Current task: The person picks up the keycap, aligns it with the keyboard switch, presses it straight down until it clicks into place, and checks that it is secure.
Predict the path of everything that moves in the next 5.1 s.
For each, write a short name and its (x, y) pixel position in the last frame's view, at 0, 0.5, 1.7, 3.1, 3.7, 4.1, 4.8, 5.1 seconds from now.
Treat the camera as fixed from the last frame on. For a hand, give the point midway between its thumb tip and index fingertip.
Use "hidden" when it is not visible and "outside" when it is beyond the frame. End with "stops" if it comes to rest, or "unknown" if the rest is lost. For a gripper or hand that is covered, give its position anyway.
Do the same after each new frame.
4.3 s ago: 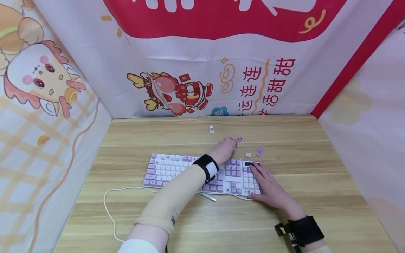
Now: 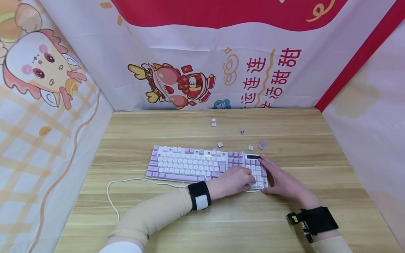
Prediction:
left hand: (250, 185) (250, 186) (249, 185) (247, 184) (233, 156) (223, 146) stops

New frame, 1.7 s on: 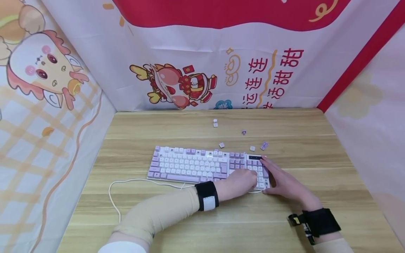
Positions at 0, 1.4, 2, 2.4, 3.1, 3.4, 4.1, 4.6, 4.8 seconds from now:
left hand: (251, 186) (249, 185) (235, 157) (225, 146) (224, 147) (224, 148) (224, 143) stops

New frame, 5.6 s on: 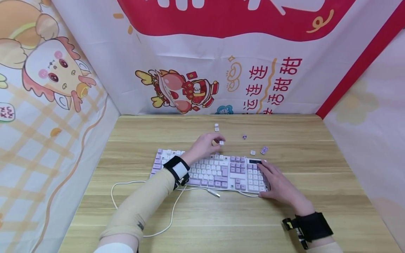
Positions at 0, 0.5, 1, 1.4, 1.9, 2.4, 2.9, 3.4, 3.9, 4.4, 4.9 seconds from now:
small white keycap: (221, 143) (224, 152) (226, 156) (227, 157) hidden hidden hidden hidden hidden (226, 157) (226, 157)
left hand: (220, 144) (222, 152) (226, 155) (225, 156) (225, 158) (225, 158) (224, 158) (224, 159) (225, 158) (226, 155) (220, 139)

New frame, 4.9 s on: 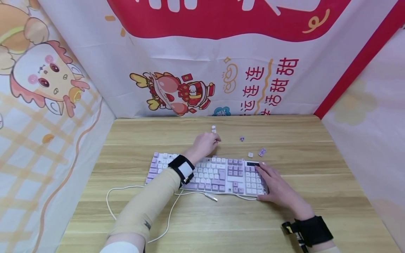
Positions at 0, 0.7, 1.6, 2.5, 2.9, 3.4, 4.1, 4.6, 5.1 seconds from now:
small white keycap: (214, 127) hidden hidden (212, 132) (213, 133) (212, 134) (188, 142) (173, 149) (170, 154)
left hand: (217, 142) (212, 127) (209, 134) (210, 132) (212, 134) (211, 135) (187, 141) (172, 149) (168, 153)

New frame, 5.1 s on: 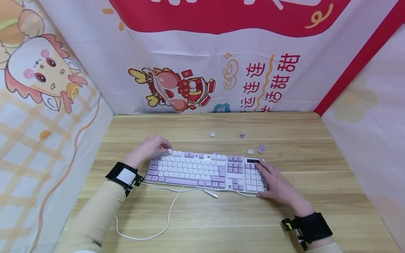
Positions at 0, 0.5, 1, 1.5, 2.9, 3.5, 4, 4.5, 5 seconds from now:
left hand: (168, 151) (168, 151) (169, 153) (169, 154) (169, 154) (183, 150) (202, 142) (211, 135) (213, 136)

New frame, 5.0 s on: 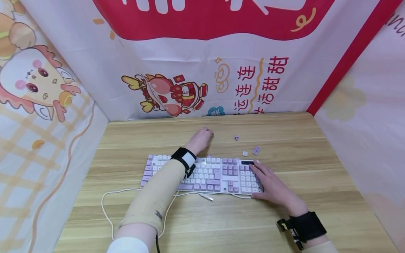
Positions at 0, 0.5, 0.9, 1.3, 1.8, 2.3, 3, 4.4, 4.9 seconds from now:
small white keycap: (206, 137) (206, 137) (206, 137) (204, 135) (200, 136) (189, 139) (162, 149) (158, 157) (159, 157)
left hand: (207, 139) (203, 139) (205, 138) (202, 136) (200, 138) (188, 139) (161, 150) (151, 162) (151, 163)

